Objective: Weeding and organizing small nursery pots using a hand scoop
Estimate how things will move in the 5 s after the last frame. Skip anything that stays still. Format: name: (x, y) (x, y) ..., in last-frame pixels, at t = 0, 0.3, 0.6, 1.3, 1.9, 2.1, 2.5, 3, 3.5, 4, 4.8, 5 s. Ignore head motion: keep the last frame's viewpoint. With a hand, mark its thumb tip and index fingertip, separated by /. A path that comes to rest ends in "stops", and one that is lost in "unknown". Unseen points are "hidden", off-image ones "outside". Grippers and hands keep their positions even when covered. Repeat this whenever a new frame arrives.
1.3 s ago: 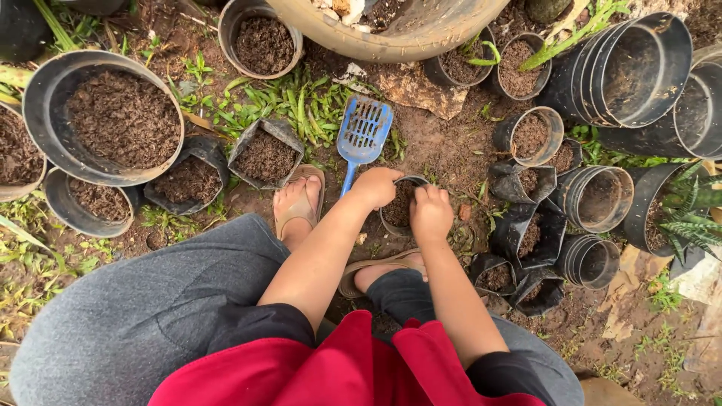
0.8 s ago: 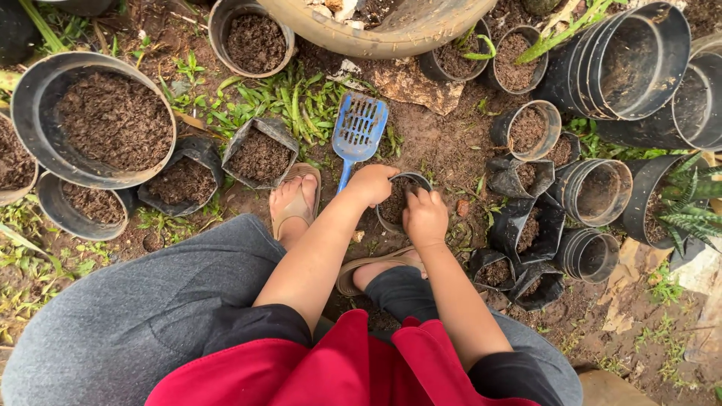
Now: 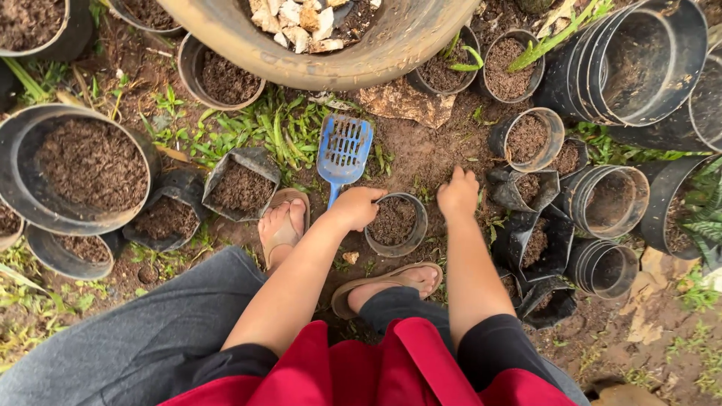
right hand: (446, 186)/(455, 168) (436, 187)/(443, 176) (443, 173)/(443, 170) (427, 146)/(439, 134) (433, 148)/(437, 148) (445, 160)/(448, 155) (407, 217)/(410, 209) (405, 216)/(408, 208) (398, 215)/(399, 207) (412, 224)/(414, 218) (403, 225)/(407, 204) (401, 222)/(407, 200)

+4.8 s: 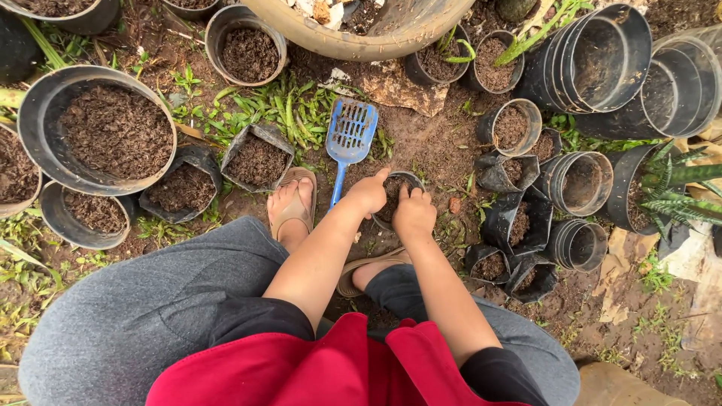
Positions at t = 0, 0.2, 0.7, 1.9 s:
right hand: (401, 207)/(404, 188) (399, 204)/(404, 185) (392, 217)/(391, 202) (416, 200)/(421, 195)

